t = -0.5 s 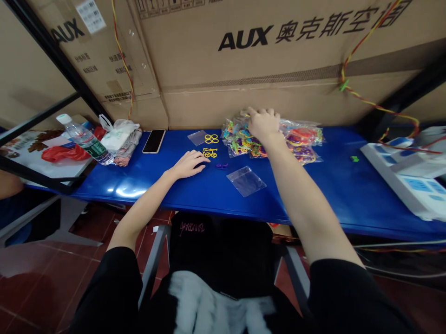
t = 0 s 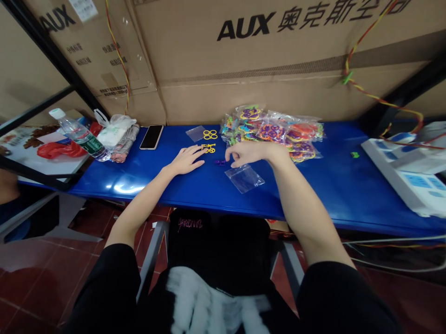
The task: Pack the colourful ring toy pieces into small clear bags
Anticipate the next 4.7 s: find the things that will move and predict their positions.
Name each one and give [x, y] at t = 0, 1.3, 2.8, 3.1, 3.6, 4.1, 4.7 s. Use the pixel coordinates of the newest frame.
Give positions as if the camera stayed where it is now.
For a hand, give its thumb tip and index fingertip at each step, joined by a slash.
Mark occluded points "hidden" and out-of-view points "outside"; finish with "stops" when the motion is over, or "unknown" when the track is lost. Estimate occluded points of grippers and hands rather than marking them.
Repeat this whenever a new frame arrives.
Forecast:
small clear plastic bag: [245, 178] [204, 157] [207, 162] [208, 167] [215, 167] [210, 161] [206, 176]
left hand: [203, 161]/[207, 150] [199, 148]/[202, 144] [196, 142]/[196, 146] [200, 147]/[199, 150] [207, 157]/[204, 150] [206, 155]/[200, 157] [200, 158]/[195, 161]
right hand: [233, 163]/[227, 163] [205, 151]/[206, 152] [212, 161]/[205, 160] [205, 156]/[203, 156] [203, 153]/[205, 156] [206, 161]/[201, 154] [196, 169]/[189, 170]

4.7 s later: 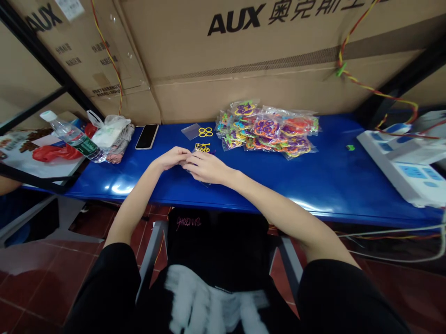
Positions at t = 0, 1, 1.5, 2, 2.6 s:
small clear plastic bag: [198, 174] [204, 175] [206, 164] [205, 155] [191, 147]
left hand: [195, 157]/[191, 160] [198, 155]/[192, 160] [187, 135]/[188, 143] [205, 162]/[207, 141] [189, 155]/[189, 137]
right hand: [191, 167]/[185, 168] [195, 167]/[197, 168] [203, 157]/[202, 158] [204, 142]/[207, 144] [214, 144]/[214, 149]

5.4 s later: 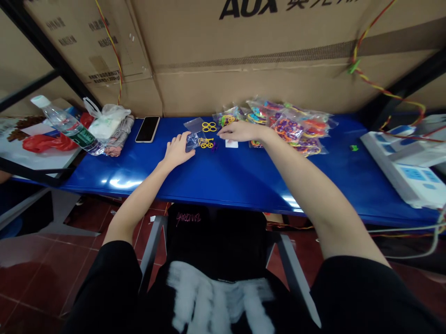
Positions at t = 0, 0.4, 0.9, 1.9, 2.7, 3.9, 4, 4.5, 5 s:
small clear plastic bag: [193, 141] [193, 143] [200, 145] [201, 147] [196, 141] [190, 134] [191, 134] [192, 136] [192, 139]
small white card: [231, 144] [233, 151] [238, 157] [203, 146] hidden hidden hidden hidden hidden
left hand: [192, 152]/[191, 134] [194, 156]/[192, 132] [200, 158]/[197, 133] [202, 159]/[204, 135] [194, 153]/[195, 128] [187, 148]/[184, 124] [187, 148]/[184, 124] [189, 150]/[186, 125] [191, 152]/[190, 127]
right hand: [218, 136]/[218, 138] [226, 154]/[230, 147] [232, 158]/[232, 151] [217, 144]/[203, 139] [220, 141]/[215, 137] [209, 131]/[205, 129] [209, 132]/[205, 131] [215, 124]/[216, 123] [208, 130]/[209, 131]

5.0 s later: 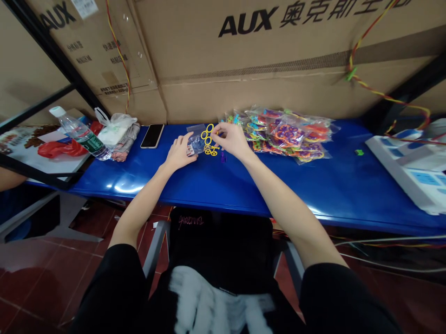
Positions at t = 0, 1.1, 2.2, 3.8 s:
yellow four-ring toy piece: [208, 134] [200, 138] [195, 146] [187, 146]
right hand: [210, 135]/[212, 136] [202, 139]/[200, 138] [198, 141]/[194, 143] [212, 152]/[209, 148]

